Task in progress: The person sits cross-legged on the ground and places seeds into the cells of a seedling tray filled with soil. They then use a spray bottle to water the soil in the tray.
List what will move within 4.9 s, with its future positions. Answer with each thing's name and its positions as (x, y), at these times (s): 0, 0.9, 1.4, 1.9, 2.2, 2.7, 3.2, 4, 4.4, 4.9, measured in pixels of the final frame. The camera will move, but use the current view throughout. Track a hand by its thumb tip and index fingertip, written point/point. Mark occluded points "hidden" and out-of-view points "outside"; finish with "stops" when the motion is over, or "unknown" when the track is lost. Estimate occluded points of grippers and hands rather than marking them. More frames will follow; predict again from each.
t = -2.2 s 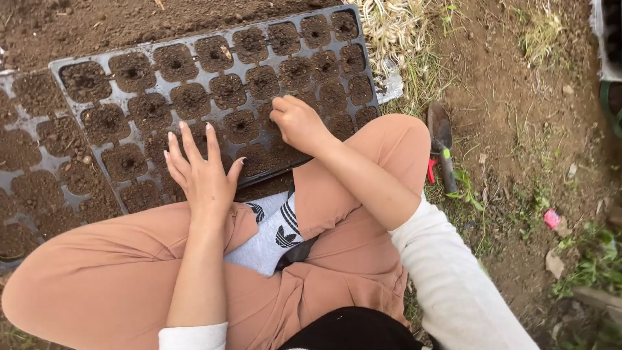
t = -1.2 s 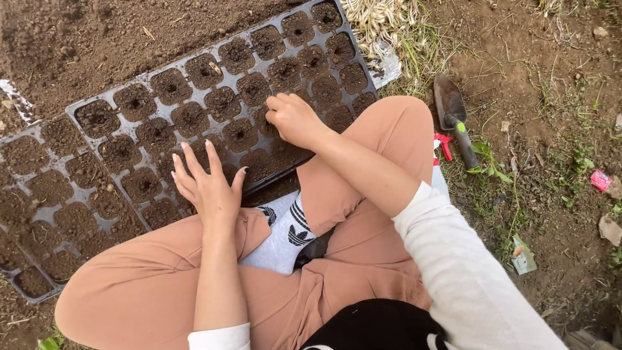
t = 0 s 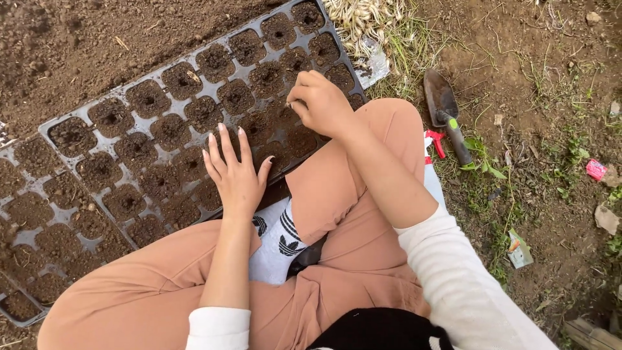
left hand: (272, 157)/(242, 131) (273, 156)/(241, 130) (274, 155)/(243, 129) (276, 155)/(244, 130) (276, 153)/(243, 127) (303, 138)/(274, 106) (304, 137)/(275, 104) (307, 136)/(285, 110) (305, 135)/(286, 108) (304, 150)/(287, 120)
right hand: (294, 101)/(295, 106) (287, 101)/(290, 110) (281, 109)/(289, 117) (281, 104)/(289, 113) (285, 106)/(291, 116) (285, 101)/(287, 109) (285, 99)/(287, 106) (284, 100)/(284, 104) (288, 91)/(287, 97) (368, 34)/(363, 34)

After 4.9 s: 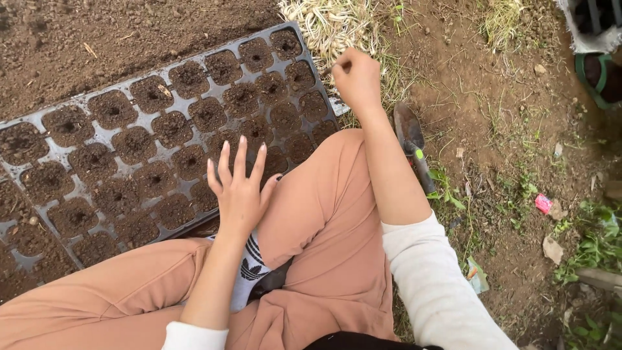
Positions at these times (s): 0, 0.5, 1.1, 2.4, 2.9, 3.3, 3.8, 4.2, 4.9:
small thin stick: hidden hidden (342, 91) (291, 123) stops
left hand: (279, 176)/(263, 146) (272, 178)/(250, 150) (273, 178)/(249, 150) (288, 172)/(277, 151) (294, 157)/(276, 135) (298, 148)/(278, 126) (301, 149)/(283, 127) (300, 148)/(279, 125) (299, 147)/(275, 123)
right hand: (341, 70)/(337, 70) (340, 77)/(339, 80) (349, 82)/(348, 80) (301, 117)/(294, 118) (293, 119)/(291, 121) (291, 121)/(288, 124) (292, 117)/(289, 119) stops

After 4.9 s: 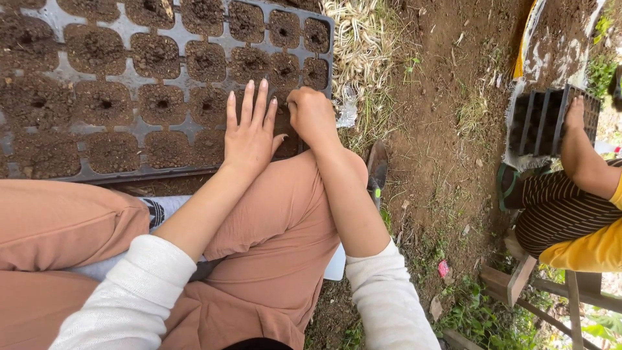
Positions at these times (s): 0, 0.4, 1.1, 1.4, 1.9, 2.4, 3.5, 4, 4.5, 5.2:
small thin stick: (287, 109) (287, 111) hidden hidden hidden hidden (324, 100) (316, 102) hidden hidden
left hand: (284, 136)/(273, 100) (282, 135)/(273, 100) (292, 134)/(280, 97) (294, 137)/(282, 97) (296, 143)/(288, 111) (296, 141)/(287, 107) (315, 133)/(313, 110) stops
right hand: (295, 104)/(289, 103) (295, 110)/(292, 110) (292, 103)/(289, 103) (291, 101)/(289, 101) (290, 102)/(289, 102) (294, 103)/(292, 104) (332, 104)/(331, 103) (322, 102)/(319, 101) stops

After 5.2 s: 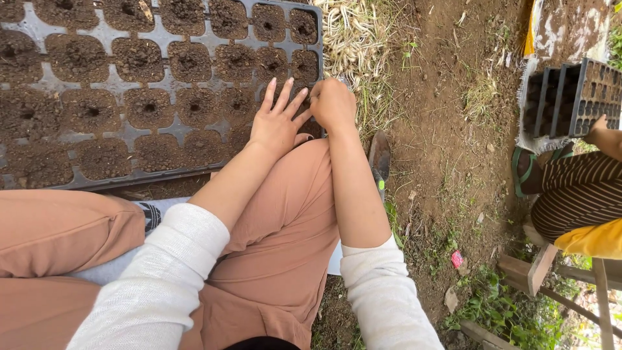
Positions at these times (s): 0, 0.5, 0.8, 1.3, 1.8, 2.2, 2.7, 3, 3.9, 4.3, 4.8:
stack of black soil-filled seedling trays: (53, 86) (53, 86) (53, 86) (53, 86) (53, 86) (53, 86) (53, 86) (73, 86) (52, 69) (74, 58) (66, 58)
small thin stick: hidden (317, 103) (334, 100) hidden hidden hidden (339, 110) (343, 102) (336, 86) (346, 58) (358, 26)
left hand: (310, 137)/(309, 109) (309, 135)/(306, 109) (299, 134)/(308, 108) (153, 192)/(129, 147) outside outside (89, 223)/(123, 202) (65, 161)/(99, 165) (35, 153)/(59, 169) (76, 148)/(96, 166) (73, 166)/(117, 167)
right hand: (316, 101)/(314, 100) (324, 108)/(323, 107) (346, 108)/(345, 107) (326, 102)/(329, 97) (344, 108)/(347, 111) (346, 119)/(351, 117) (353, 114)/(349, 108) (353, 111)/(351, 106) (348, 96)/(343, 85) (344, 65)/(346, 61) (361, 40)/(361, 33)

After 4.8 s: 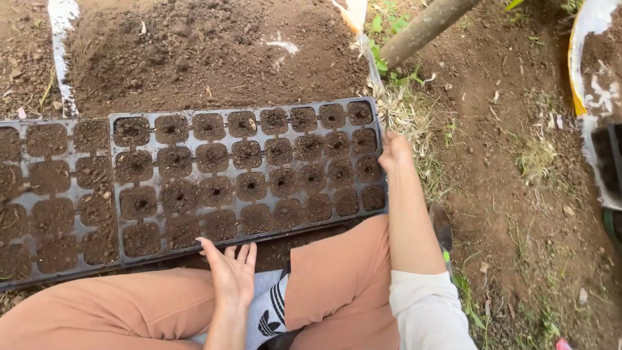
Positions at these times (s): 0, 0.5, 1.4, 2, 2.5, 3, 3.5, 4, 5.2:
stack of black soil-filled seedling trays: (194, 175) (194, 158) (189, 167) stops
small thin stick: (386, 124) (385, 98) (198, 212) (129, 238) (133, 238) (137, 239) hidden hidden (128, 244)
left hand: (197, 243)/(215, 246) (201, 219)/(211, 230) (93, 258)/(80, 246) (116, 260)/(99, 237) (116, 259)/(96, 235) (124, 255)/(103, 233) (126, 253)/(104, 233) (134, 250)/(108, 233) (137, 248)/(107, 231)
right hand: (390, 133)/(389, 128) (392, 105)/(391, 97) (216, 215)/(207, 208) (135, 237)/(132, 236) (145, 235)/(142, 237) (142, 238)/(139, 239) (146, 237)/(143, 239) (145, 240)/(141, 240) (135, 241)/(127, 243)

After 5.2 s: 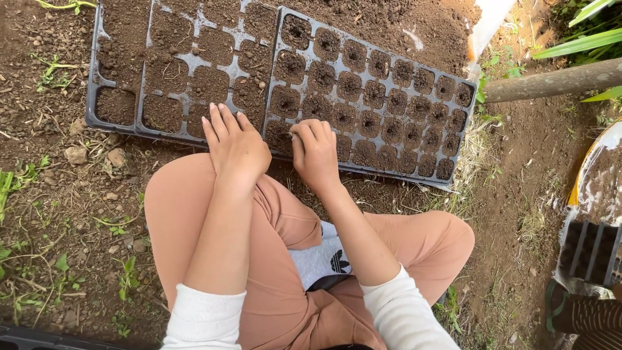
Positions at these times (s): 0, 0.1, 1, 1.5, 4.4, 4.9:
small thin stick: (290, 134) (295, 133) (347, 142) (325, 139) hidden hidden
left hand: (262, 143)/(237, 114) (261, 142)/(236, 114) (297, 149)/(293, 151) (270, 143)/(272, 141) (253, 113)/(231, 84) (264, 57)/(242, 16)
right hand: (295, 135)/(291, 133) (301, 135)/(295, 132) (354, 142)/(353, 138) (333, 140)/(329, 137) outside unknown

